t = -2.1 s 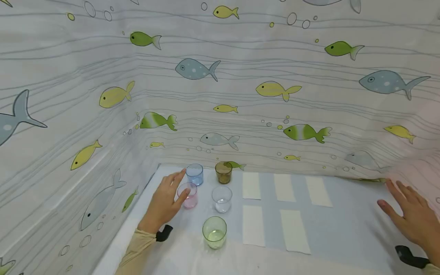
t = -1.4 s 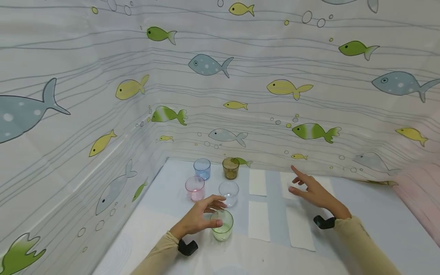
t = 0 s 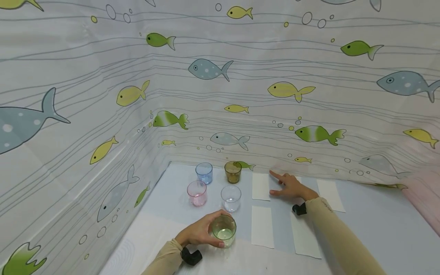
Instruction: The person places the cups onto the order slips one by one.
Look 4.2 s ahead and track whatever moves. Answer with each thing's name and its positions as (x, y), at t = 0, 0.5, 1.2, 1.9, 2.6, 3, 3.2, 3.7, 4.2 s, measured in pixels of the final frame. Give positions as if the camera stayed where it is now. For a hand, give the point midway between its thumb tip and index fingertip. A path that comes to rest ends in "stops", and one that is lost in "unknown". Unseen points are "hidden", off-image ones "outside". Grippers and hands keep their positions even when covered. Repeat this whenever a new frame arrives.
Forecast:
green translucent cup: (223, 230) (223, 230) (227, 228) (229, 179) (253, 161) (256, 164) (258, 168) (262, 172) (263, 176)
left hand: (225, 234) (225, 234) (228, 231) (229, 177) (251, 159) (255, 162) (256, 164) (261, 169) (261, 173)

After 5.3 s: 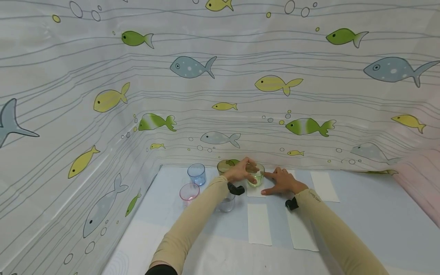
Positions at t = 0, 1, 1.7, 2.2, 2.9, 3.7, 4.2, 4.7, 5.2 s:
left hand: (253, 174) (256, 174) (252, 161) (237, 162) (205, 176) (189, 191) stops
right hand: (260, 185) (260, 185) (260, 185) (260, 185) (261, 185) (261, 185) (261, 185) (261, 183) (264, 176)

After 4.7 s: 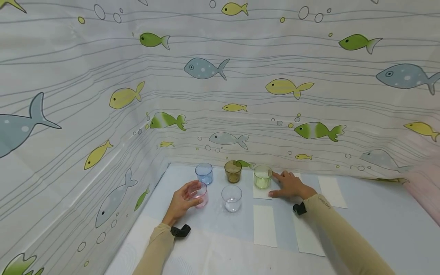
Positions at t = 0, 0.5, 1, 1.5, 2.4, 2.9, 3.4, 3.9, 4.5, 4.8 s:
pink translucent cup: (199, 195) (198, 195) (199, 194) (199, 194) (199, 194) (197, 195) (194, 188) (212, 171) (250, 157) (275, 159)
left hand: (196, 192) (196, 192) (196, 193) (196, 193) (196, 194) (194, 193) (191, 185) (209, 170) (247, 158) (272, 160)
right hand: (267, 185) (271, 178) (298, 181) (298, 186) stops

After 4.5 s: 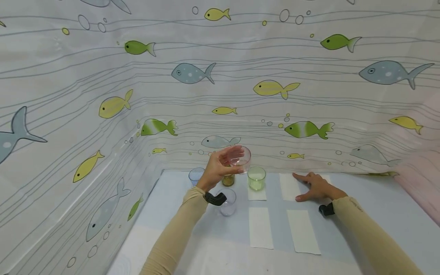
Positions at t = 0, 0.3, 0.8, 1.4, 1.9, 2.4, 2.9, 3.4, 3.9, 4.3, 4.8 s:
pink translucent cup: (239, 159) (264, 160) (289, 169) (293, 176) stops
left hand: (239, 160) (263, 161) (288, 168) (293, 174) (292, 175) (291, 177) (288, 177) (286, 170) (306, 190) (279, 199) (243, 194)

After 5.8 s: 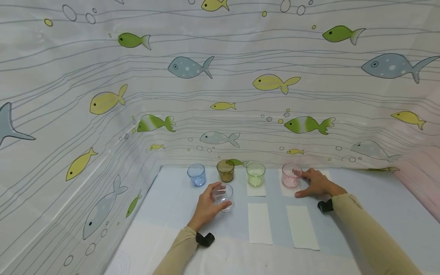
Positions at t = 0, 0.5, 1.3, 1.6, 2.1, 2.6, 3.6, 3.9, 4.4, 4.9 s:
clear colorless cup: (223, 198) (224, 198) (224, 198) (224, 198) (224, 198) (224, 197) (234, 186) (247, 175) (273, 163) (301, 155)
left hand: (223, 194) (224, 197) (224, 198) (224, 198) (224, 198) (224, 198) (234, 187) (248, 177) (273, 165) (301, 156)
right hand: (294, 186) (294, 186) (295, 184) (307, 183) (328, 184) stops

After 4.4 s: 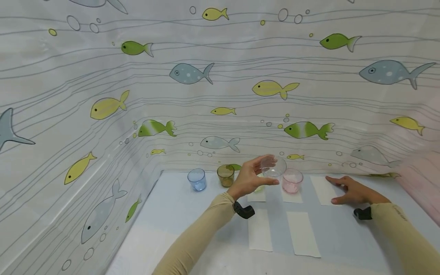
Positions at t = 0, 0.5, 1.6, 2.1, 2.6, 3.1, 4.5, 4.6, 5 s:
clear colorless cup: (273, 168) (301, 161) (331, 176) (330, 183) stops
left hand: (273, 170) (301, 161) (332, 175) (333, 181) (328, 180) (327, 179) (255, 183) (243, 180) (204, 173)
right hand: (328, 190) (328, 190) (330, 191) (327, 192) (327, 192) (327, 191) (332, 188) (334, 188) (335, 185)

